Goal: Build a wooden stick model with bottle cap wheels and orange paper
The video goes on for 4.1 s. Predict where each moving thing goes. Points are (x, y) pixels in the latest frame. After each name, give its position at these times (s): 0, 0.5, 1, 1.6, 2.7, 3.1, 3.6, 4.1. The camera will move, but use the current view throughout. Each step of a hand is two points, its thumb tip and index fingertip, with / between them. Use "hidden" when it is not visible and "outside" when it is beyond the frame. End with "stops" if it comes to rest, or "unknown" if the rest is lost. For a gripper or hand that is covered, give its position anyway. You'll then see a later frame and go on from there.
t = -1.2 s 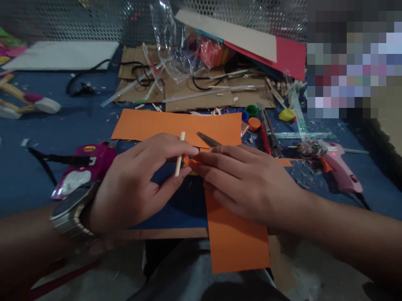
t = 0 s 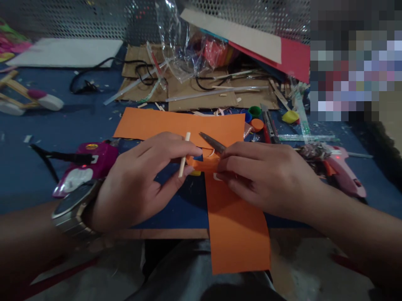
right hand: (228, 169)/(223, 175) (225, 168)/(220, 172) (225, 168)/(219, 172) (223, 168)/(220, 172) (238, 168)/(229, 171) (236, 167)/(229, 172) (229, 174)/(230, 180) (228, 170)/(235, 179)

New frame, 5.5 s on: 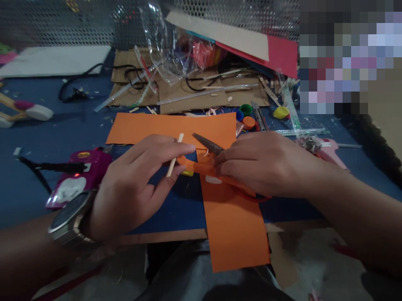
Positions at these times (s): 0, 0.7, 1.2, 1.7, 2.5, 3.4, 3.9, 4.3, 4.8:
wooden stick model with bottle cap wheels: (175, 159) (175, 159) hidden hidden (192, 166) stops
orange paper strip: (210, 170) (209, 171) (221, 170) (261, 214) (264, 232) (244, 203) (240, 214) (242, 215) (241, 217)
right hand: (225, 167)/(222, 174) (223, 173)/(222, 176) (232, 165)/(229, 169) (288, 192)/(280, 194) (281, 211)/(283, 203) (245, 173)/(256, 172) (246, 181)/(257, 173) (249, 183)/(258, 174) (250, 186)/(257, 176)

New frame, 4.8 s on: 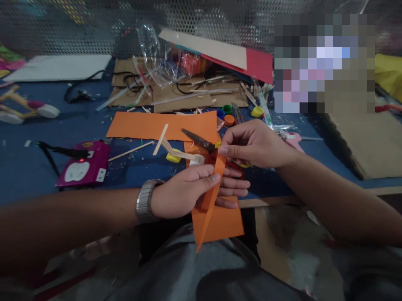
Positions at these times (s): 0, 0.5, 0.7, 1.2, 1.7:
orange paper strip: (212, 189) (209, 190) (208, 190) (202, 198) (204, 179)
left hand: (225, 175)/(244, 178) (225, 167)/(236, 180) (226, 167)/(235, 180) (229, 167)/(232, 184) (224, 162)/(226, 182)
right hand: (214, 160)/(226, 158) (209, 163)/(223, 162) (209, 164)/(225, 163) (212, 164)/(226, 169) (219, 150)/(220, 153)

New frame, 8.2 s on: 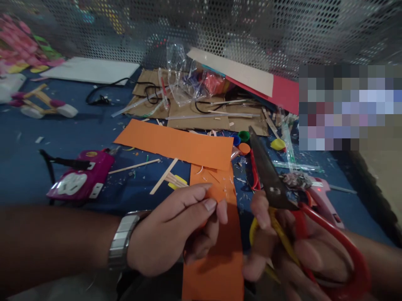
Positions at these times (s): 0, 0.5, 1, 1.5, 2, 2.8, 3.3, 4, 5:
wooden stick model with bottle cap wheels: (174, 181) (174, 181) (174, 181) (174, 181) (174, 181) (174, 181) (191, 188) (200, 186) (197, 182)
orange paper strip: (217, 195) (222, 214) (218, 218) (225, 219) (225, 192) (187, 179) (188, 175) (200, 170) (202, 180)
orange paper strip offcut: hidden hidden hidden (239, 110) (225, 123) stops
scissors with red and yellow handles: (286, 205) (239, 171) (224, 181) stops
left hand: (225, 200)/(218, 223) (242, 231)/(234, 238) (244, 241)/(224, 234) (240, 237)/(231, 248) (244, 230)/(239, 257) (135, 154)/(172, 155) (193, 178)/(190, 179) (203, 176)/(194, 181) (209, 189)/(201, 181)
right hand: (289, 241)/(244, 226) (246, 182)/(237, 161) (218, 226)/(235, 217) (270, 88)/(277, 81) (257, 155)/(255, 159) (218, 201)/(215, 210) (224, 202)/(213, 208) (223, 196)/(221, 205) (224, 189)/(218, 199)

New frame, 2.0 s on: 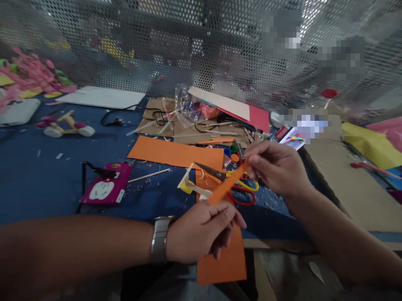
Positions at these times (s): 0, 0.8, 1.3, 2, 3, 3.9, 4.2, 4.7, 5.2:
wooden stick model with bottle cap wheels: (194, 187) (194, 187) (202, 186) (208, 184) (205, 182) (205, 179) (207, 179) (204, 178) (211, 184)
orange paper strip: (228, 183) (201, 177) (201, 175) (208, 172) (209, 180) (208, 178) (213, 177) (212, 178) (216, 185)
left hand: (243, 207)/(242, 232) (176, 157)/(187, 162) (204, 177)/(200, 179) (211, 176)/(203, 181) (215, 186)/(208, 182) (214, 182)/(211, 179) (219, 186)/(210, 182) (210, 184)/(208, 183) (214, 188)/(214, 184)
right hand: (245, 156)/(244, 160) (223, 194)/(221, 201) (228, 192)/(220, 198) (226, 190)/(225, 196) (225, 187)/(221, 196) (219, 189)/(212, 187) (221, 190)/(213, 184) (221, 193)/(210, 185) (217, 188)/(219, 183)

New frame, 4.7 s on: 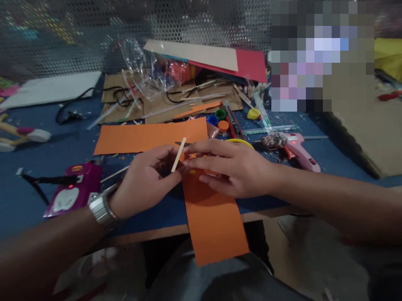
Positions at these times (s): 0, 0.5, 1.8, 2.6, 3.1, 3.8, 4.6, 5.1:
wooden stick model with bottle cap wheels: (182, 161) (190, 167) (192, 182) (188, 180) (188, 180) (189, 180) (190, 174) (190, 158)
orange paper strip: (190, 159) (195, 167) (193, 187) (193, 187) (192, 186) (192, 185) (195, 178) (196, 158)
left hand: (190, 167)/(188, 166) (193, 170)/(195, 166) (194, 165)/(190, 176) (188, 165)/(188, 171) (187, 167)/(188, 173) (185, 167)/(189, 168) (183, 166)/(190, 169) (180, 164)/(189, 163)
right hand: (203, 175)/(185, 169) (196, 170)/(198, 164) (194, 175)/(203, 173) (206, 175)/(196, 181) (203, 189)/(197, 193) (200, 197)/(198, 191) (195, 203)/(195, 187) (211, 176)/(197, 178)

